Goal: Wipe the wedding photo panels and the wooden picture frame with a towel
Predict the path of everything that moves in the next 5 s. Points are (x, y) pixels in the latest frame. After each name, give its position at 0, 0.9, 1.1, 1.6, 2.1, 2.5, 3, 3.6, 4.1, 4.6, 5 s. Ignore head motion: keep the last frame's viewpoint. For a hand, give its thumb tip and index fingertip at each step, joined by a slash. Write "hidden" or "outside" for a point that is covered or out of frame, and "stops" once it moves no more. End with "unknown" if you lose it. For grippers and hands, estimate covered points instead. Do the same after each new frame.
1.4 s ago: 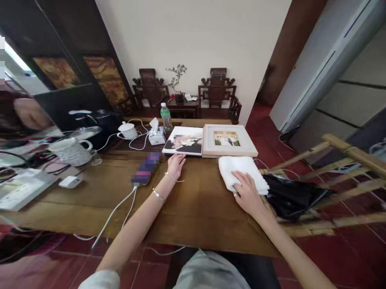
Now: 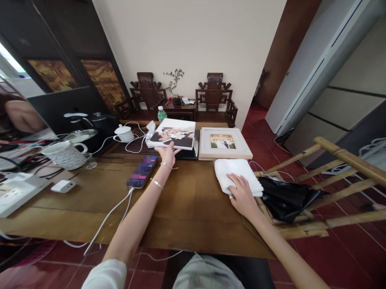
white wedding photo panel: (173, 134) (184, 195) (192, 202) (202, 193) (203, 185) stops
folded white towel: (237, 177) (250, 168) (256, 168) (244, 198) (235, 193) (235, 188) stops
dark wedding photo panel: (186, 149) (186, 149) (186, 149) (186, 149) (186, 149) (186, 149) (181, 143) stops
left hand: (173, 142)/(162, 141) (151, 191)/(152, 185) (162, 193)/(165, 186) (182, 180)/(183, 179) (186, 175)/(185, 176) (190, 179)/(178, 180) (178, 158)/(186, 152) (205, 154)/(210, 143) (219, 159)/(223, 148) (216, 155)/(220, 144) (181, 166)/(182, 158)
right hand: (233, 193)/(229, 194) (248, 182)/(248, 183) (255, 180)/(258, 180) (245, 215)/(247, 230) (237, 211)/(229, 216) (236, 207)/(228, 210) (235, 207)/(230, 212) (234, 208)/(230, 212) (232, 209)/(227, 211) (233, 209)/(227, 211) (236, 208)/(228, 209)

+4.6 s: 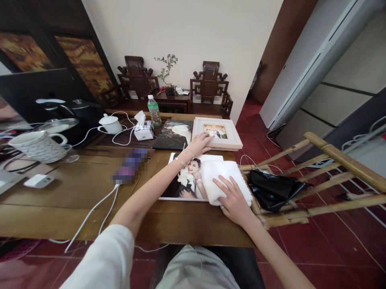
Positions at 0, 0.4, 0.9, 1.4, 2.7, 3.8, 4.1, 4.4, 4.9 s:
folded white towel: (225, 181) (226, 181) (225, 180) (221, 161) (222, 195) (214, 179) (208, 159) (209, 182) (207, 163)
left hand: (209, 148)/(213, 137) (173, 159)/(174, 150) (173, 147)/(177, 142) (186, 171)/(184, 158) (183, 164)/(185, 154) stops
right hand: (224, 201)/(218, 203) (227, 200)/(219, 202) (226, 200)/(219, 203) (226, 174)/(213, 168) (224, 212)/(215, 218) (215, 197)/(202, 196) (207, 173)/(196, 168) (205, 199)/(196, 200) (198, 178)/(192, 173)

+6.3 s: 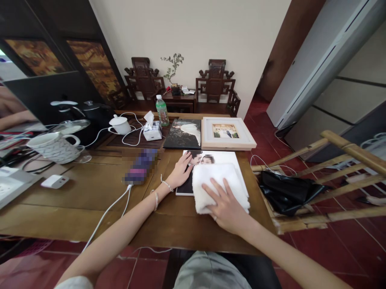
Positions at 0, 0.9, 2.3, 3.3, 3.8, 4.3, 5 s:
folded white towel: (220, 186) (230, 183) (231, 161) (224, 187) (214, 165) (220, 171) (226, 176)
right hand: (209, 209)/(206, 208) (224, 204)/(218, 205) (226, 174)/(219, 173) (218, 212)/(211, 209) (212, 185)/(202, 180) (217, 190)/(206, 185) (224, 199)/(213, 196)

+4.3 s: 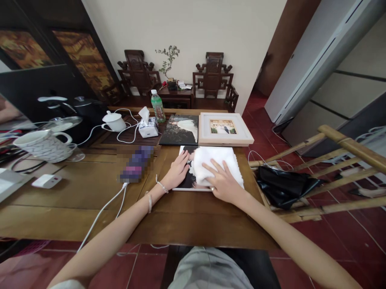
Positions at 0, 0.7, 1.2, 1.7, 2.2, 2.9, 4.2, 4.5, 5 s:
folded white towel: (217, 167) (223, 172) (201, 176) (216, 157) (198, 145) (240, 194) (228, 162) (226, 160) (228, 177)
left hand: (188, 165)/(191, 154) (187, 165)/(191, 154) (175, 154)/(182, 146) (191, 166)/(194, 157) (191, 166)/(195, 157) (190, 165)/(192, 155) stops
right hand: (214, 186)/(203, 181) (221, 195)/(210, 192) (199, 198)/(190, 198) (214, 168)/(204, 165) (196, 147)/(189, 147) (246, 221)/(234, 222) (222, 178)/(216, 176) (217, 176)/(214, 173) (217, 199)/(215, 198)

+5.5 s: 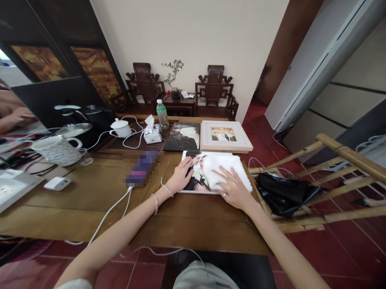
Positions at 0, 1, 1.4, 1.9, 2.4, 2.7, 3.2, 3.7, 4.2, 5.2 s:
folded white towel: (226, 173) (224, 165) (229, 189) (227, 169) (221, 172) (213, 167) (217, 169) (214, 176) (231, 169) (236, 190)
right hand: (218, 190)/(214, 189) (214, 178)/(211, 175) (222, 213)/(218, 212) (219, 184)/(215, 183) (212, 191)/(207, 187) (213, 184)/(201, 179) (217, 187)/(207, 183) (214, 196)/(202, 194) (227, 183)/(217, 175) (237, 213)/(223, 212)

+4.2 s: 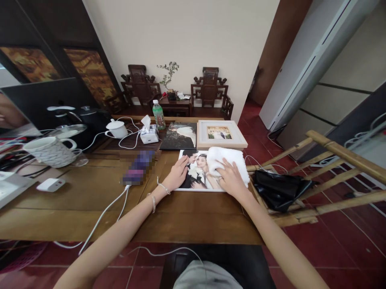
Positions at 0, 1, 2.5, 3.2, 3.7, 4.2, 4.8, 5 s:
folded white towel: (227, 165) (233, 184) (214, 166) (217, 187) (207, 158) (217, 188) (206, 166) (199, 178)
left hand: (187, 167)/(190, 158) (187, 167)/(191, 158) (187, 166)/(190, 158) (187, 167)/(190, 158) (187, 167)/(191, 159) (187, 167)/(191, 158) (181, 158)/(184, 151) (176, 156)/(182, 150)
right hand: (224, 178)/(214, 171) (234, 206)/(220, 206) (213, 181)/(201, 176) (213, 207)/(205, 208) (204, 171)/(194, 167) (217, 209)/(206, 210) (201, 181)/(192, 179) (198, 196)/(189, 198)

